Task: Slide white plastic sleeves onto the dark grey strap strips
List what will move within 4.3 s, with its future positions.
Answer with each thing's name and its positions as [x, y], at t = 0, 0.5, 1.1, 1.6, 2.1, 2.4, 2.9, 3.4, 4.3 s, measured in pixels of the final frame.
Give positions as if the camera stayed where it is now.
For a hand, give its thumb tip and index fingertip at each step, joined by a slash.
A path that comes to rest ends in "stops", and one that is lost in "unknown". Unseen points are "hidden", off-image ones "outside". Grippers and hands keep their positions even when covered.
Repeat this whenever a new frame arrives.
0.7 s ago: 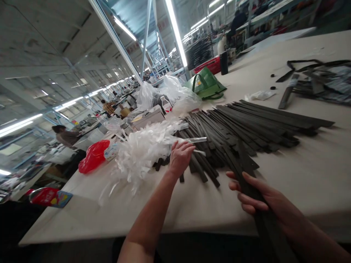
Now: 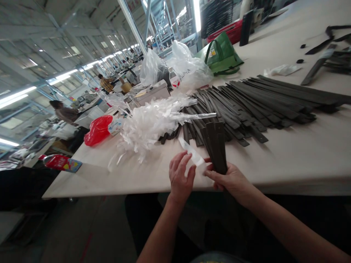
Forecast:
bunch of dark grey strap strips: [219, 161] [221, 161] [224, 176] [217, 179] [214, 179] [212, 176] [212, 177] stops
white plastic sleeve: [195, 156] [192, 159] [181, 145] [184, 149] [182, 149] [180, 148] [177, 151] [177, 153] [169, 153]
left hand: [192, 166]/[193, 157] [201, 168]/[205, 174] [186, 148]/[188, 151] [191, 153]/[191, 156] [188, 155]/[190, 156] [186, 155]/[189, 154] [184, 157]/[186, 158] [185, 158]/[184, 161] [174, 157]/[177, 159]
right hand: [203, 171]/[204, 162] [217, 169]/[209, 167] [221, 186]/[217, 197] [213, 187]/[216, 197] [213, 188]/[212, 199] [211, 186]/[206, 193] [210, 187]/[203, 196] [207, 189]/[206, 197] [214, 193]/[215, 198]

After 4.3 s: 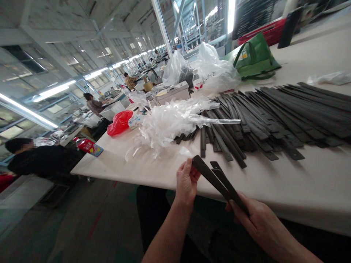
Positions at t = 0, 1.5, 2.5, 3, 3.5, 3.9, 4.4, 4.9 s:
bunch of dark grey strap strips: [226, 187] [235, 181] [266, 175] [291, 173] [321, 170] [281, 170] [255, 161] [254, 166]
white plastic sleeve: [186, 153] [202, 157] [239, 177] hidden hidden hidden hidden hidden
white plastic sleeve: [225, 121] [225, 121] [225, 121] [225, 121] [225, 121] [224, 145] [220, 157] [225, 169]
left hand: [191, 158]/[193, 161] [200, 154]/[202, 155] [223, 168]/[221, 162] [211, 169]/[213, 168] [226, 122]/[225, 122] [222, 148]/[227, 147] [215, 168]/[219, 165] [233, 170]/[234, 173]
right hand: [229, 202]/[230, 208] [227, 195]/[230, 209] [265, 181]/[248, 178] unknown

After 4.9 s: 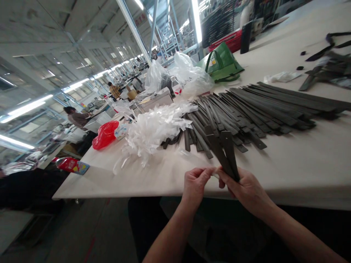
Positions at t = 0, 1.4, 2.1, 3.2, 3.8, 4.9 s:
bunch of dark grey strap strips: [228, 159] [212, 171] [217, 170] [212, 164] [211, 169] hidden
white plastic sleeve: [203, 167] [172, 151] [171, 151] [185, 154] [182, 160] hidden
left hand: [211, 167]/[214, 169] [178, 151]/[179, 155] [176, 152]/[176, 155] [201, 166]/[203, 169] [183, 156]/[185, 154] [188, 140]/[189, 138]
right hand: [217, 170]/[218, 177] [208, 181]/[215, 195] [211, 178]/[216, 194] [208, 180]/[214, 191] [206, 181]/[213, 192] unknown

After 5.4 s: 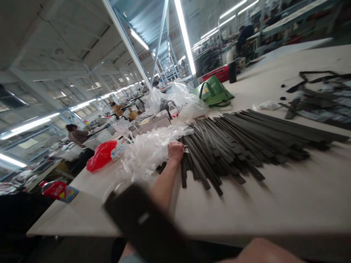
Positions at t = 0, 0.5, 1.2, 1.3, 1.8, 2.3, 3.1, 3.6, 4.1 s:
bunch of dark grey strap strips: hidden [243, 189] [206, 187] [205, 188] [218, 210] [213, 221] [211, 212] [210, 201] [214, 206]
white plastic sleeve: [184, 148] [185, 166] [205, 177] [205, 180] [180, 173] [177, 179] [182, 179] [190, 179] [189, 187]
left hand: [185, 147]/[185, 149] [190, 184]/[194, 182] [202, 210]/[208, 216] [206, 210]/[212, 215] [176, 178]/[177, 181] [174, 178]/[175, 183] [188, 187]/[189, 189] [200, 202]/[205, 204] [192, 191]/[197, 187]

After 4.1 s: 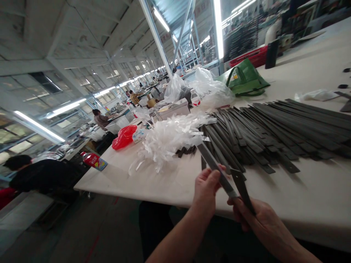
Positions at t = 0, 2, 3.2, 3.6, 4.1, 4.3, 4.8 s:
bunch of dark grey strap strips: [239, 188] [307, 179] [238, 173] [227, 199] [224, 193] [219, 195] [216, 187]
white plastic sleeve: hidden [209, 149] [208, 171] [202, 165] [208, 168] [202, 171] [213, 183]
left hand: [219, 171]/[223, 170] [209, 151]/[212, 151] [215, 175]/[214, 179] [204, 163]/[204, 167] [214, 170]/[215, 173] [206, 167]/[207, 170] [217, 178]/[221, 178]
right hand: [232, 198]/[233, 213] [274, 171]/[263, 181] [231, 184]/[228, 196] [225, 206]/[225, 221] [221, 202]/[222, 218] [225, 210]/[223, 220] [226, 203]/[225, 218]

